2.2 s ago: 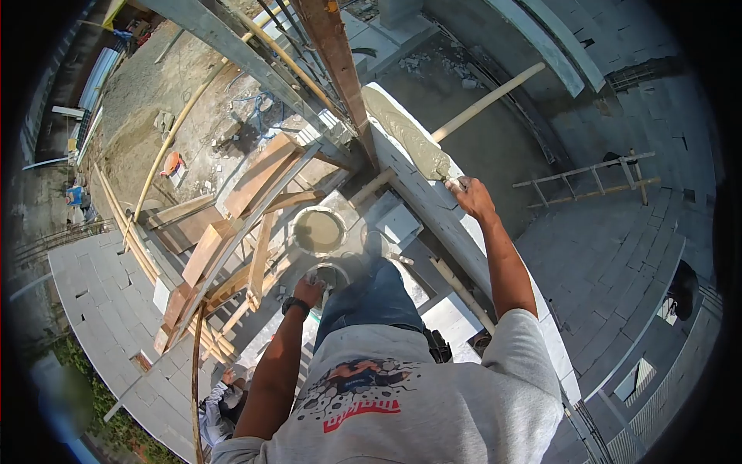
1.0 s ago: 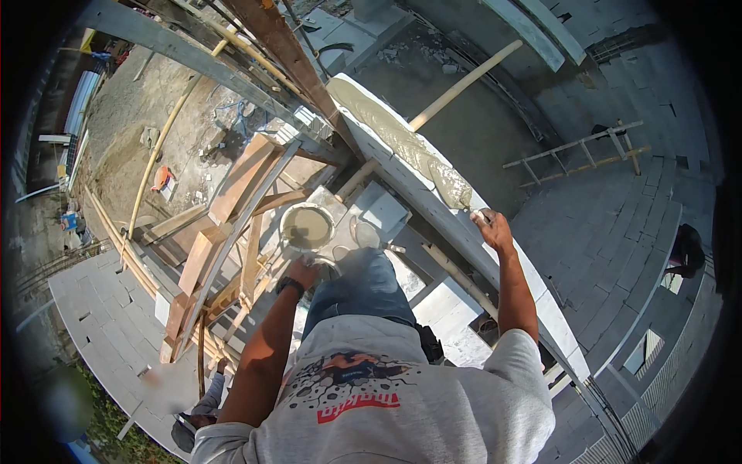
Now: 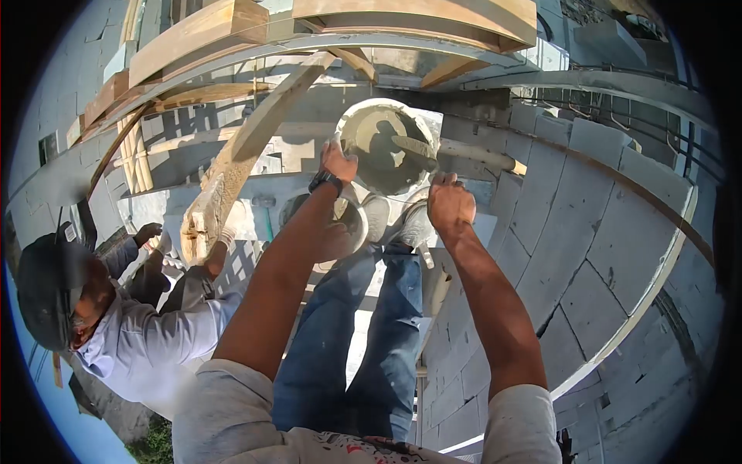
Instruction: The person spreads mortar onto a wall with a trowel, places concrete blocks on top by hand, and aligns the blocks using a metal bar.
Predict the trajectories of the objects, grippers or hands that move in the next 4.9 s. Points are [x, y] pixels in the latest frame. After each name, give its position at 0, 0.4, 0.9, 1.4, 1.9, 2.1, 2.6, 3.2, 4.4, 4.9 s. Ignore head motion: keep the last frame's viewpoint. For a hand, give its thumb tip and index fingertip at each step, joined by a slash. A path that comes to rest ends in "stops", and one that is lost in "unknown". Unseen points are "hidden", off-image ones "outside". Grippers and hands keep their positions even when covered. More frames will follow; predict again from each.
metal mason's trowel: [417, 150] [414, 166] [418, 187] [406, 173] [418, 208] [475, 286] [585, 399] [608, 405] [568, 412] [554, 415]
white mortar bucket: [385, 147] [399, 156] [421, 160] [388, 151] stops
left hand: [351, 154]/[335, 135] [361, 160]/[357, 144] [391, 178]/[396, 156] [346, 154]/[339, 141] [356, 215]/[347, 183] [364, 227]/[362, 189] [414, 309]/[405, 274] [371, 340]/[361, 309] [391, 369]/[387, 346] [420, 381]/[419, 353]
right hand: [438, 192]/[445, 184] [429, 180]/[436, 179] [409, 197]/[420, 190] [415, 211]/[425, 204] [428, 267]/[436, 253] [467, 350]/[471, 333] [543, 424]/[557, 420] [571, 423]/[577, 414] [553, 428]/[551, 417] [540, 430]/[539, 420]

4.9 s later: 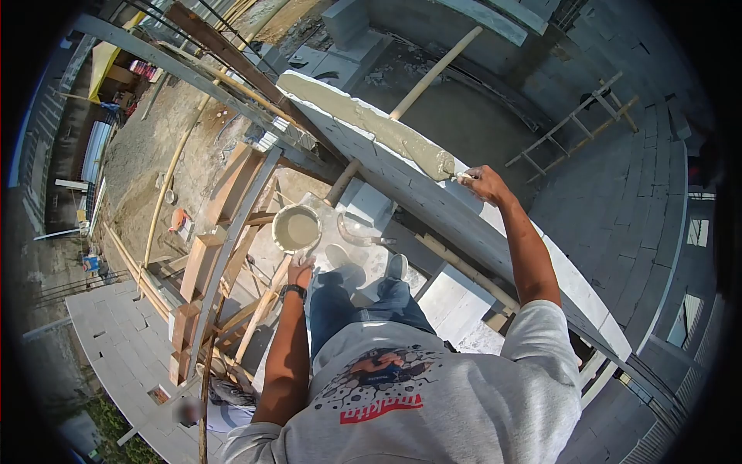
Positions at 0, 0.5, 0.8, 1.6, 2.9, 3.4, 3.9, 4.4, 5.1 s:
metal mason's trowel: [437, 165] [463, 185] [466, 190] [309, 243] hidden hidden hidden [305, 236] [305, 236]
white concrete block: [453, 302] [453, 302] [453, 302] [453, 302] [442, 312] [455, 315] [449, 309] [446, 317] [414, 165]
left hand: [313, 258]/[306, 251] [315, 254]/[303, 249] [315, 254]/[303, 246] [283, 247]/[285, 241] [459, 279]/[450, 272] [468, 297]/[463, 276] [392, 273]/[390, 257] [392, 297]/[387, 289] [343, 160]/[352, 163]
right hand: [459, 180]/[463, 182] [491, 206]/[493, 208] [492, 224]/[491, 217] [310, 247]/[314, 246] [405, 351]/[397, 343] [430, 317]/[447, 325] [426, 315]/[445, 321] [427, 348]/[454, 342] [395, 217]/[429, 124]

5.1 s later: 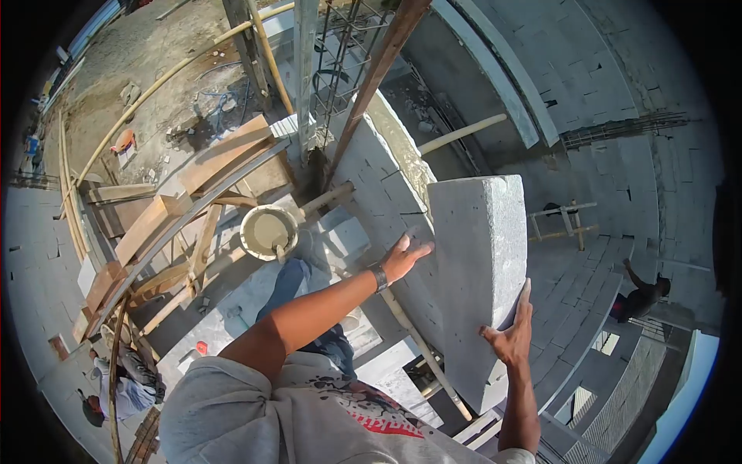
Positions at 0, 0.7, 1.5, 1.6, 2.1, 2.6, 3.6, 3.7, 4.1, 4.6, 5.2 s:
white concrete block: [481, 278] [427, 146] [415, 139] [415, 138] [412, 133] [408, 123] [432, 173] stops
left hand: [428, 245]/[413, 235] [410, 150]/[419, 169] [406, 145]/[411, 163] [407, 145]/[411, 162] [407, 142]/[409, 159] [388, 158]/[386, 165] [341, 74]/[343, 78] [337, 74]/[346, 75] [351, 82]/[358, 81] stops
right hand: [484, 332]/[532, 282] [439, 172]/[461, 117] [431, 165]/[450, 111] [431, 165]/[451, 111] [426, 158]/[447, 105] [428, 159]/[447, 106] [441, 250]/[449, 242] stops

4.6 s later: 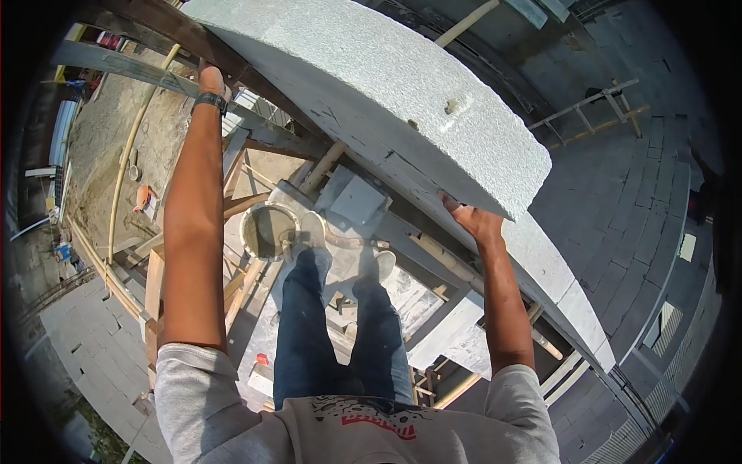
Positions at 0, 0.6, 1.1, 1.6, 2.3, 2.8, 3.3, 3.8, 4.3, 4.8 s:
white concrete block: [388, 93] [378, 94] [365, 87] [387, 92] [378, 84] [378, 89] [383, 88] [372, 84] [364, 82] [367, 76]
left hand: [210, 49]/[222, 41] [207, 51]/[221, 41] [259, 103]/[231, 80] [465, 67]/[421, 3] [460, 69]/[413, 19] [460, 67]/[411, 24] [458, 66]/[410, 24] [464, 66]/[410, 25] [468, 64]/[407, 25] [470, 62]/[412, 28]
right hand: [442, 195]/[456, 176] [443, 197]/[451, 181] [461, 210]/[475, 172] [454, 211]/[490, 165] [453, 209]/[492, 168] [451, 213]/[483, 167] [464, 210]/[476, 164] stops

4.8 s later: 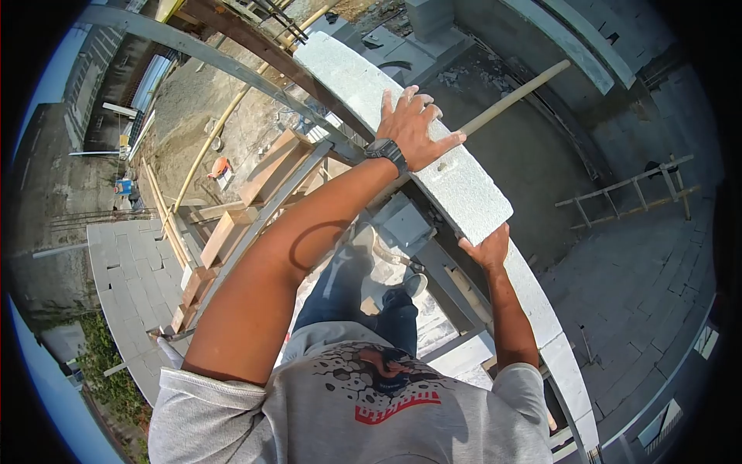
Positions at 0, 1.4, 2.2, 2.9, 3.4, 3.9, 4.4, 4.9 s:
left hand: [460, 139]/[434, 112] [457, 139]/[438, 121] [457, 139]/[438, 120] [456, 137]/[444, 119] [449, 133]/[443, 120] stops
right hand: [462, 240]/[484, 209] [463, 243]/[498, 210] [463, 243]/[496, 208] [470, 239]/[498, 204] [470, 226]/[490, 206] [465, 229]/[489, 208] [468, 227]/[491, 208] [471, 224]/[490, 210]

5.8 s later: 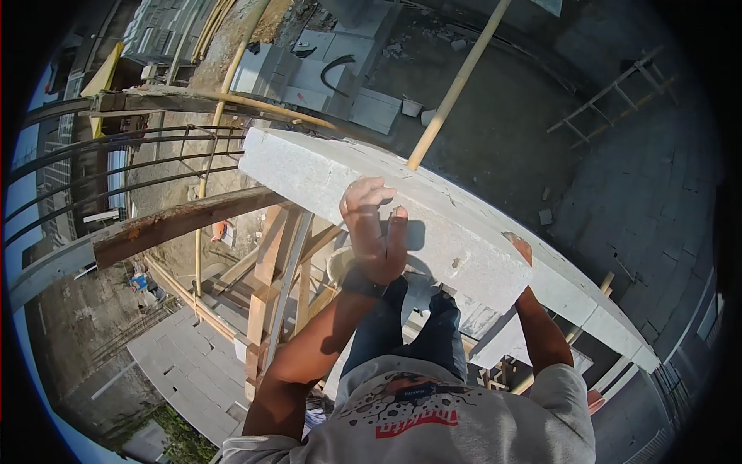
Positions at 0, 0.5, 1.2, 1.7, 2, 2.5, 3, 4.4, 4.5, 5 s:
white concrete block: [392, 215] [387, 203] [398, 215] [397, 210] [394, 205] [388, 219] [399, 222] [398, 203] [398, 203] [405, 197]
left hand: [403, 210]/[389, 190] [290, 158]/[274, 144] [307, 170]/[302, 163] [304, 169]/[299, 162] [304, 166]/[296, 156] [321, 164]/[312, 142] [316, 165]/[315, 145] [319, 163]/[305, 147] [318, 173]/[300, 150] [317, 213]/[306, 204]
right hand: [496, 253]/[502, 237] [498, 258]/[505, 243] [498, 259]/[506, 245] [493, 254]/[500, 241] [494, 253]/[502, 239] [498, 255]/[505, 242] [492, 260]/[504, 239] [474, 310]/[506, 302] [458, 320]/[486, 311] [446, 302]/[455, 297]

